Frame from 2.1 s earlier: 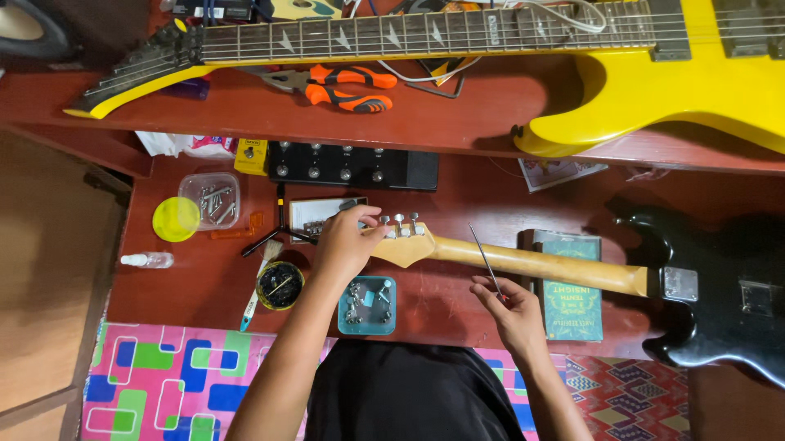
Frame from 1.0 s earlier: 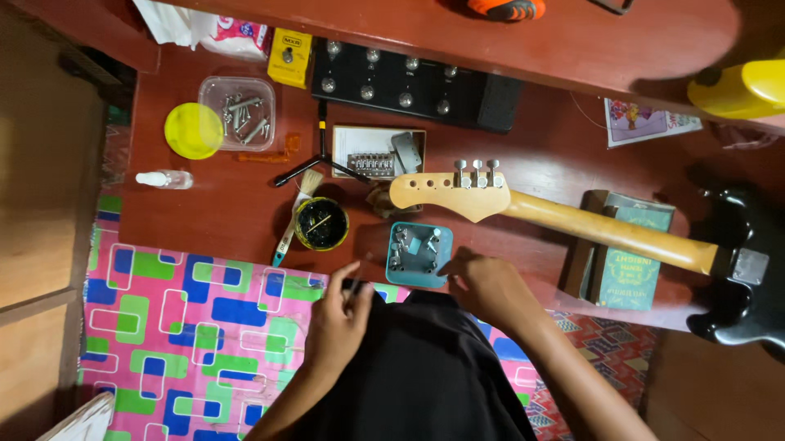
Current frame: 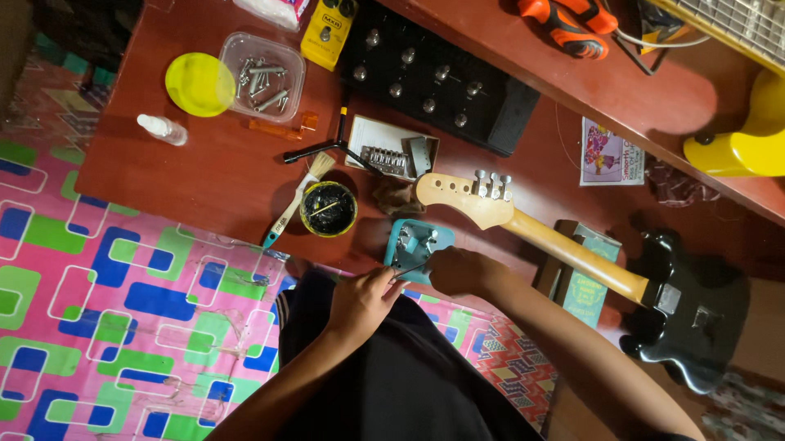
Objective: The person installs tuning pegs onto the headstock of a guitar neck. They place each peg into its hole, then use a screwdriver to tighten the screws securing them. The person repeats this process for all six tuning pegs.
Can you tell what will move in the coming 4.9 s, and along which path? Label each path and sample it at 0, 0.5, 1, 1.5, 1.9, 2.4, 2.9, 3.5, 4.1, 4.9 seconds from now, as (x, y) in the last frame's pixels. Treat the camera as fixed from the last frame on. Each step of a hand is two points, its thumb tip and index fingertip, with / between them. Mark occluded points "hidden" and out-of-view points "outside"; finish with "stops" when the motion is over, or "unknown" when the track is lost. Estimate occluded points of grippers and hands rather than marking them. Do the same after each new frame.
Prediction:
red-handled screwdriver: (402, 273) (403, 274) (404, 271) (403, 271) (398, 273) (410, 276) (449, 240) (500, 195) (492, 188) (480, 187)
left hand: (401, 284)/(395, 281) (405, 283)/(392, 287) (407, 281)/(394, 285) (406, 282)/(394, 284) (405, 279)/(396, 275) (412, 283)/(413, 267) (488, 203)/(487, 186) (489, 193)/(495, 191) (489, 186)/(491, 187) (487, 188)/(491, 180)
right hand: (444, 274)/(452, 283) (445, 260)/(439, 259) (439, 261)/(435, 251) (443, 254)/(443, 262) (444, 252)/(447, 258) (430, 263)/(447, 265) (519, 217)/(523, 214) (495, 207)/(504, 206) (496, 203)/(499, 203) (489, 207)/(487, 211)

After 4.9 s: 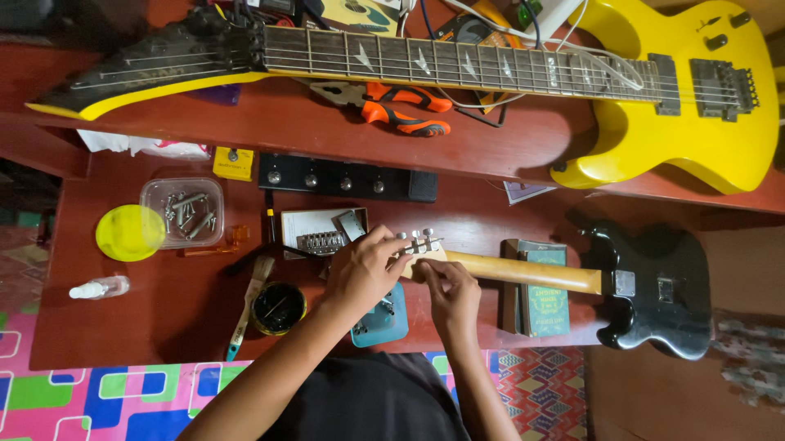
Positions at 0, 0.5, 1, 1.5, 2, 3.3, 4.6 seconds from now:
red-handled screwdriver: (400, 255) (422, 308) (496, 286) (481, 277) (478, 273) (475, 266) (469, 252)
left hand: (405, 254)/(409, 245) (432, 280)/(456, 277) (421, 269)/(424, 258) (422, 260)/(420, 258) (423, 260)/(420, 258) (419, 261)/(418, 258) (431, 252)/(442, 235)
right hand: (418, 266)/(418, 269) (426, 349)/(422, 327) (516, 285)/(492, 286) (497, 275)/(479, 278) (494, 269)/(476, 274) (490, 260)/(474, 265) (464, 248)/(459, 257)

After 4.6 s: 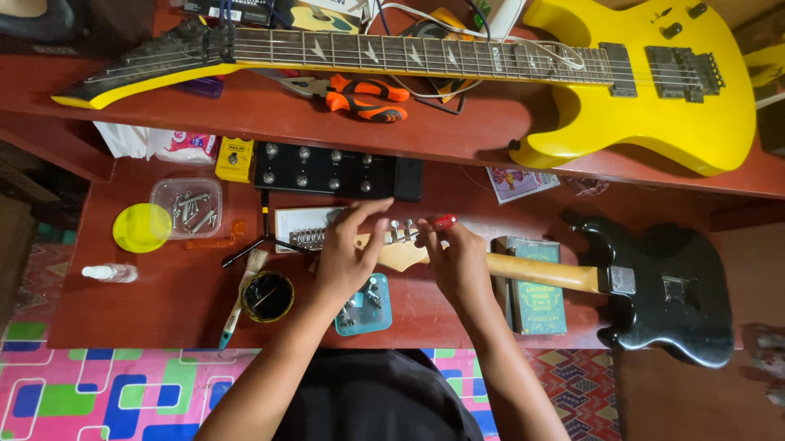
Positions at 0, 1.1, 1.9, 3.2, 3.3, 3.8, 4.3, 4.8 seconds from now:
red-handled screwdriver: (429, 227) hidden (432, 219) (438, 218) (439, 218) (425, 219) (428, 224) (451, 214)
left hand: (384, 220)/(398, 206) (444, 229)/(446, 208) (452, 227)/(456, 205) (454, 221)/(459, 203) (455, 223)/(461, 207) (441, 226)/(440, 206) (425, 229)/(436, 216) (443, 208)/(463, 178)
right hand: (424, 222)/(421, 233) (419, 238)/(436, 201) (424, 223)/(434, 219) (424, 219)/(443, 212) (424, 221)/(445, 208) (423, 221)/(440, 205) (418, 229)/(422, 242) (439, 212)/(446, 229)

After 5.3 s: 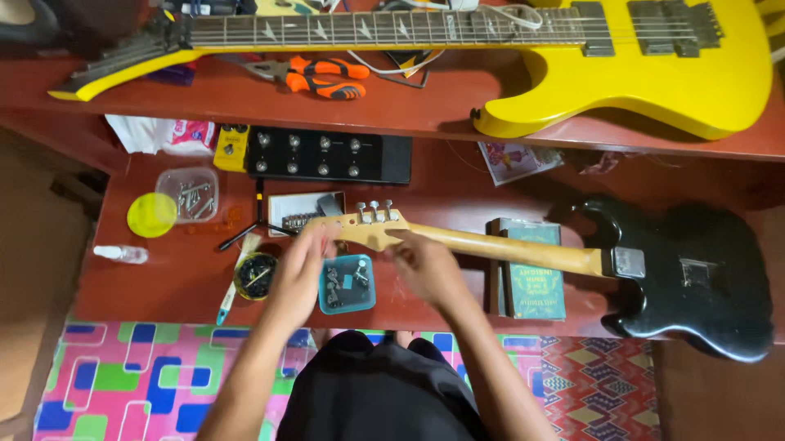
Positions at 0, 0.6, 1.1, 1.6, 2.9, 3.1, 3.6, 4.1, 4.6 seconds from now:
red-handled screwdriver: (373, 279) (343, 357) (302, 334) (251, 294) (322, 203) (327, 203) (321, 207) (320, 224) (312, 224)
chrome tuning peg: (361, 271) (361, 271) (344, 275) (324, 279) (349, 216) (351, 217) (347, 214) stops
left hand: (317, 238)/(339, 228) (334, 348)/(348, 341) (318, 322)/(325, 336) (275, 283)/(288, 278) (342, 200)/(338, 205) (346, 203)/(341, 205) (339, 208)/(335, 197) (342, 221)/(343, 214) (337, 224)/(338, 206)
right hand: (392, 255)/(384, 240) (369, 260)/(361, 249) (364, 282)/(362, 286) (316, 282)/(326, 280) (357, 220)/(350, 212) (356, 224)/(352, 214) (384, 243)/(380, 229) (394, 275)/(393, 271) (396, 268)/(395, 266)

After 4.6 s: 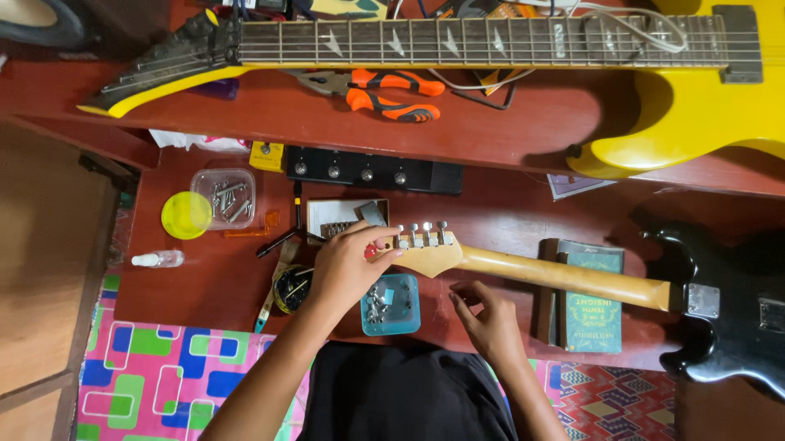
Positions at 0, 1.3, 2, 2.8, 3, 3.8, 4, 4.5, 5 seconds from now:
red-handled screwdriver: (370, 251) (355, 329) (344, 302) (327, 264) stops
left hand: (398, 253)/(399, 232) (367, 322)/(363, 316) (371, 288)/(371, 285) (394, 247)/(401, 239) (391, 248)/(396, 241) (378, 257)/(394, 243) stops
right hand: (454, 297)/(452, 293) (424, 304)/(415, 316) (424, 273)/(425, 267) (414, 261)/(419, 256) (414, 257)/(419, 257) (407, 255)/(415, 256) stops

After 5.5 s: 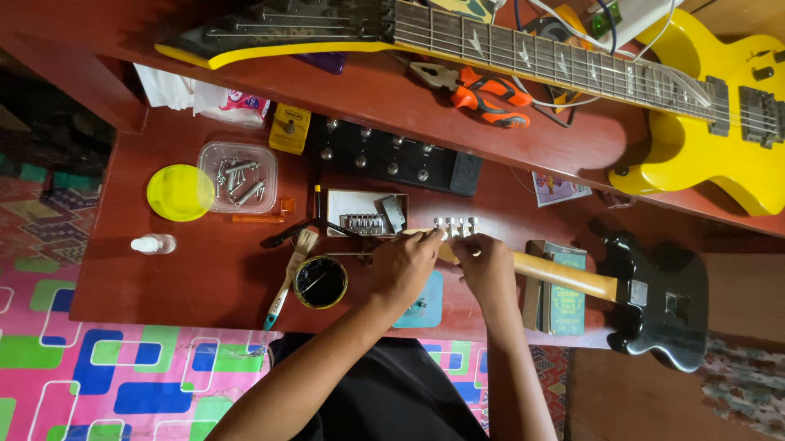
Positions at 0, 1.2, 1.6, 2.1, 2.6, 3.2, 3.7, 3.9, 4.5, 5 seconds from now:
red-handled screwdriver: (369, 254) (374, 254) (379, 255) (392, 257) (420, 253) (395, 252) (381, 251) stops
chrome tuning peg: (440, 229) (445, 227) (448, 229) (454, 232) (459, 229) (447, 229) stops
left hand: (428, 246)/(439, 238) (434, 250)/(445, 234) (447, 243)/(451, 235) (458, 242)/(460, 237) (462, 237)/(467, 232) (438, 243)/(452, 233) (430, 245)/(446, 236) (429, 241)/(446, 235) (443, 236)/(447, 230) (444, 235)/(449, 225)
right hand: (451, 243)/(457, 246) (450, 247)/(456, 240) (450, 247)/(455, 253) (487, 271)/(488, 269) (494, 262)/(496, 253) (465, 240)/(473, 229) (462, 237)/(469, 224) (461, 240)/(473, 226) (457, 242)/(483, 241) (454, 241)/(479, 245)

